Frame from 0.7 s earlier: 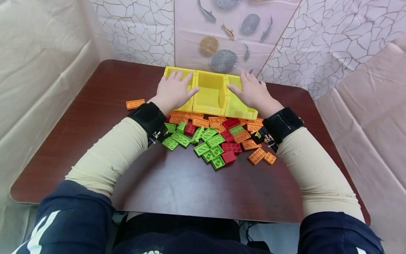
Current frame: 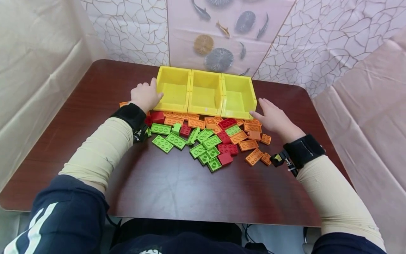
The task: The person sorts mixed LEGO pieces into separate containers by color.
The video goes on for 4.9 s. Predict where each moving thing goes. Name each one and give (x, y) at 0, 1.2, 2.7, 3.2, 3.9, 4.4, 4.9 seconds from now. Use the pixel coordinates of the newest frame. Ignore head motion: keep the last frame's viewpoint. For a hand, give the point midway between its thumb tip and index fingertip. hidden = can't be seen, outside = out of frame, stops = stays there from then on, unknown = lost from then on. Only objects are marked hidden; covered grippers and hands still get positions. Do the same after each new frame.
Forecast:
flat orange 2x4 brick: (248, 145) (245, 141) (228, 107) stops
right hand: (258, 106) (249, 144) (233, 110) (231, 108) (242, 135) (242, 142) (244, 139)

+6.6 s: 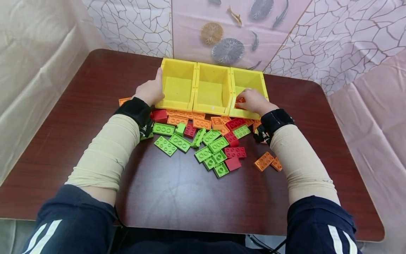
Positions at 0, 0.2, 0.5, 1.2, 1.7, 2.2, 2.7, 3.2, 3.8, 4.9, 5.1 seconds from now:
flat orange 2x4 brick: (259, 128) (259, 128) (259, 128) (259, 128) (259, 128) (259, 128) (262, 129) (262, 130) (262, 127) (244, 94) (243, 93)
right hand: (240, 104) (241, 102) (241, 103) (245, 106) (253, 120) (273, 129) (273, 134) (273, 136) (273, 132) (252, 99) (251, 97)

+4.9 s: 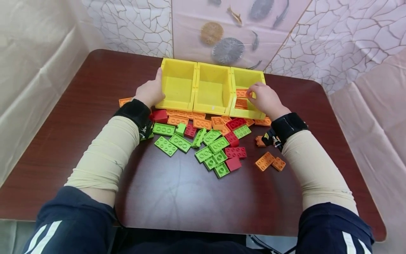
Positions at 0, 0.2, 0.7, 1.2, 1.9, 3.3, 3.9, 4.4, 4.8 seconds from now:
right hand: (252, 98) (251, 97) (249, 97) (247, 98) (248, 101) (274, 122) (274, 126) (271, 129) (263, 124)

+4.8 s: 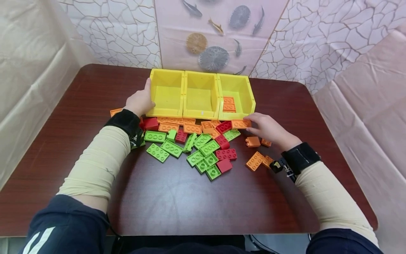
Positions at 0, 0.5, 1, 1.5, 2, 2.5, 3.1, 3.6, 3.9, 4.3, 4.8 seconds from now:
flat orange 2x4 brick: (241, 123) (237, 104) (230, 93) stops
right hand: (249, 125) (244, 106) (238, 95) (234, 93) (233, 93) (231, 96) (230, 96) (230, 105) (232, 112) (250, 134) (250, 141)

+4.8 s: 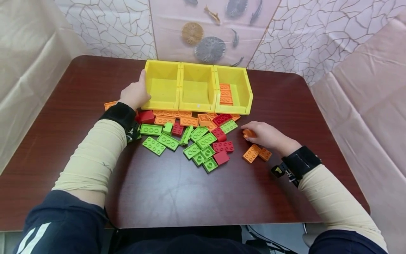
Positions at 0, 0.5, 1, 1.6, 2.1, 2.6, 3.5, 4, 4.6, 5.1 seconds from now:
tall orange 2x2 brick: (249, 133) (244, 114) (236, 94) hidden hidden hidden (238, 103) stops
small orange 2x2 brick: hidden (263, 134) hidden hidden hidden hidden hidden (263, 133) (252, 116) (231, 99)
right hand: (248, 134) (243, 115) (238, 94) (240, 97) (241, 99) (242, 104) (258, 128) (263, 133) (251, 119) (232, 102)

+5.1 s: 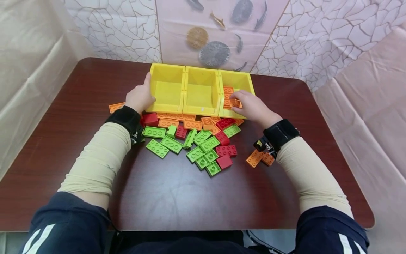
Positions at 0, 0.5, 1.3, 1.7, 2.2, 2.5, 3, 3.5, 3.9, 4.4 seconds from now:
right hand: (235, 106) (231, 107) (229, 107) (229, 109) (236, 123) (242, 133) (246, 148) (257, 159) (256, 160) (254, 156)

